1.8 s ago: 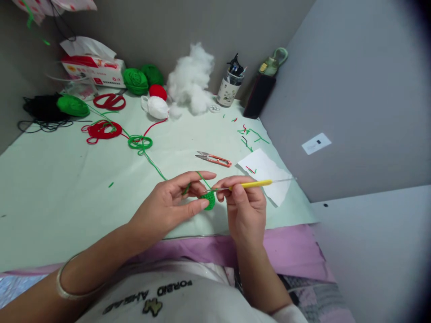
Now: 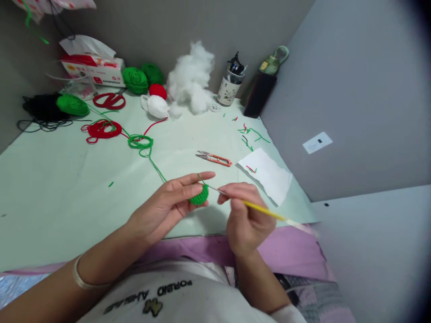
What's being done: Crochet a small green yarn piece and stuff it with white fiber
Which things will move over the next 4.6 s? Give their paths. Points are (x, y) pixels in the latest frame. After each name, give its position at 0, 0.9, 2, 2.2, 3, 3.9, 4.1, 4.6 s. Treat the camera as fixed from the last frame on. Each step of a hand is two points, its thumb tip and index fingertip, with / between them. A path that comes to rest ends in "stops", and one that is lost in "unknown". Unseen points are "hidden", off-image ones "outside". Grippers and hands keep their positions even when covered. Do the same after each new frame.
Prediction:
small green crocheted piece: (199, 195) (203, 199) (197, 197) (200, 193) (202, 200) (214, 203) (213, 204) (209, 204)
yellow-handled crochet hook: (260, 209) (248, 184) (239, 228) (229, 244) (257, 195) (253, 196) (253, 193) (251, 186)
left hand: (206, 186)/(214, 176) (212, 204)/(216, 180) (199, 199)/(211, 181) (201, 195)/(211, 179) (206, 196)/(215, 178) (217, 201)/(222, 179) (216, 204)/(218, 174) (212, 203)/(213, 168)
right hand: (232, 198)/(222, 192) (233, 184)/(225, 188) (213, 209)/(201, 206) (210, 209)/(197, 205) (238, 191)/(231, 192) (232, 193)/(223, 192) (235, 190)/(224, 190) (237, 187)/(227, 192)

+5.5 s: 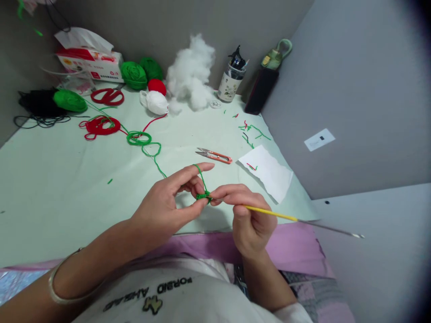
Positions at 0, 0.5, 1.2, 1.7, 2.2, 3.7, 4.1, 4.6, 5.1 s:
yellow-handled crochet hook: (267, 212) (229, 248) (232, 249) (239, 230) (255, 208) (262, 197) (268, 217) (245, 247) (251, 235)
left hand: (207, 198)/(213, 169) (200, 193)/(211, 181) (206, 198)/(214, 171) (209, 196)/(213, 167) (211, 197)/(213, 173) (212, 200)/(217, 179) (206, 199)/(216, 182) (202, 192)/(213, 179) (203, 189)/(212, 170)
right hand: (237, 206)/(222, 203) (208, 209)/(194, 210) (211, 210)/(202, 203) (215, 208)/(211, 197) (226, 197)/(216, 196) (244, 197)/(230, 200) (238, 211)/(224, 208) (215, 211)/(204, 210) (224, 212)/(214, 204)

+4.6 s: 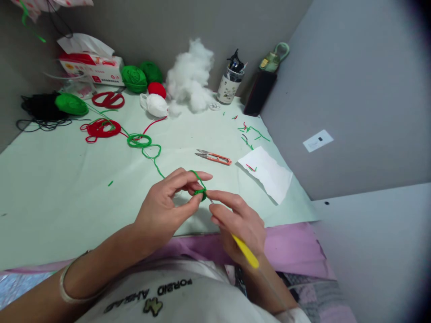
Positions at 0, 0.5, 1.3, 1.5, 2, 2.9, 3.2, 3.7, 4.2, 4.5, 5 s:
small green crocheted piece: (201, 195) (203, 191) (203, 191) (211, 195) (204, 197) (208, 201) (208, 197) (209, 205) (208, 202) (205, 197) (203, 197)
yellow-handled crochet hook: (244, 248) (250, 235) (223, 234) (226, 242) (261, 203) (249, 195) (248, 212) (253, 192) (246, 193) (254, 196) (263, 201)
left hand: (201, 193)/(212, 180) (202, 190)/(211, 171) (207, 192)/(210, 167) (214, 194)/(216, 171) (207, 196)/(212, 173) (215, 198)/(217, 173) (218, 197)/(211, 166) (212, 199)/(216, 183) (214, 200)/(211, 182) (210, 188)/(210, 185) (207, 186)/(208, 185)
right hand: (214, 212)/(203, 211) (223, 213)/(213, 205) (209, 200)/(201, 195) (210, 205)/(200, 203) (239, 196)/(229, 197) (231, 191)/(220, 193) (220, 197)/(210, 194) (239, 188)/(227, 194) (227, 189)/(216, 189) (232, 186)/(223, 184) (242, 192)/(234, 191)

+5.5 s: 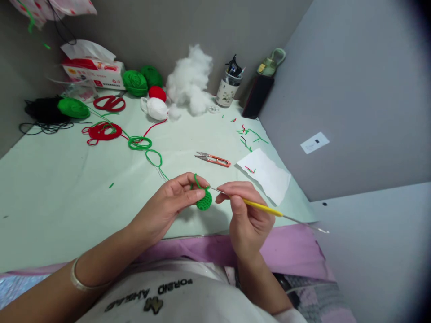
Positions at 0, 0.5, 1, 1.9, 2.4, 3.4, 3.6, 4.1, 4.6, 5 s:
small green crocheted piece: (205, 200) (206, 215) (163, 153) (171, 145) (179, 145) (179, 137) (177, 135) (172, 137) (191, 131) (177, 153)
yellow-handled crochet hook: (258, 206) (262, 199) (269, 98) (201, 137) (179, 150) stops
left hand: (207, 188)/(207, 186) (215, 214)/(205, 198) (162, 133)/(161, 139) (160, 128)/(164, 128) (168, 160)/(179, 162) (180, 166)/(180, 156) (175, 163)/(178, 162) (163, 135)/(160, 146) (151, 138)/(139, 150) (157, 136)/(140, 157)
right hand: (233, 195)/(223, 193) (233, 175)/(224, 170) (260, 82)/(247, 97) (161, 136)/(161, 133) (175, 127)/(176, 129) (173, 133)/(176, 131) (170, 134)/(174, 134) (168, 137)/(172, 135) (192, 132)/(193, 131) (193, 130)/(188, 127)

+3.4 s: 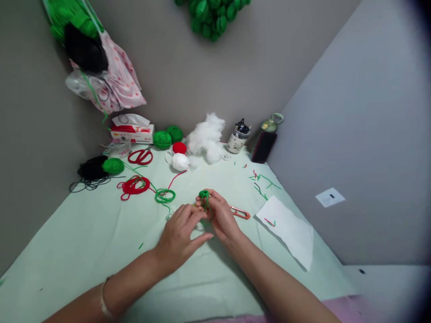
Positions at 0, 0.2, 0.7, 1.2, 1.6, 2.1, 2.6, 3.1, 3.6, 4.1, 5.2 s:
small green crocheted piece: (204, 196) (203, 194) (199, 198) (214, 189) (201, 210) stops
tuft of white fiber stuffing: hidden hidden hidden hidden hidden hidden hidden (212, 159) (214, 156) (225, 144) hidden
left hand: (209, 231)/(208, 220) (203, 225)/(206, 225) (197, 204)/(192, 212) (191, 214)/(180, 225) (196, 211)/(179, 230) (189, 201)/(179, 219) (199, 201)/(189, 214) (210, 154)/(211, 146) (204, 147)/(203, 142) (202, 149)/(202, 144) (206, 145)/(205, 139)
right hand: (203, 198)/(204, 193) (201, 200)/(202, 196) (200, 204)/(203, 202) (217, 193)/(218, 192) (217, 190)/(212, 186) (193, 163)/(195, 157) (203, 159)/(205, 155) (208, 156)/(210, 159) (213, 159)/(212, 150) (218, 152)/(219, 154) unknown

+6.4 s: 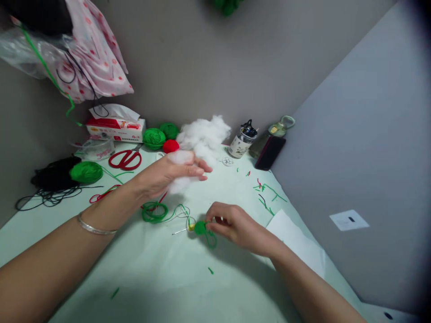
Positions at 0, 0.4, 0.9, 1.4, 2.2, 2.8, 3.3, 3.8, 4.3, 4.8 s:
small green crocheted piece: (200, 228) (210, 182) (208, 180) (204, 178) (197, 197) (217, 173) (212, 178) (206, 183) (203, 188) (203, 186)
tuft of white fiber stuffing: (181, 172) (181, 185) (188, 191) (184, 182) (204, 182) (192, 172) (195, 177) (193, 185) stops
left hand: (206, 169)/(201, 169) (209, 182)/(210, 172) (212, 175)/(211, 177) (209, 170)/(204, 178) (199, 162)/(212, 174) (205, 171)/(202, 167) (206, 182)/(198, 183) (212, 185)/(204, 185) (199, 186)/(198, 190) (202, 185)/(201, 188)
right hand: (206, 225)/(207, 231) (221, 177)/(222, 186) (217, 182)/(212, 170) (228, 170)/(224, 185) (204, 195)/(202, 209) (219, 171)/(218, 185) (213, 177)/(220, 190) (209, 185)/(216, 196) (206, 193)/(212, 198) (209, 190)/(208, 197)

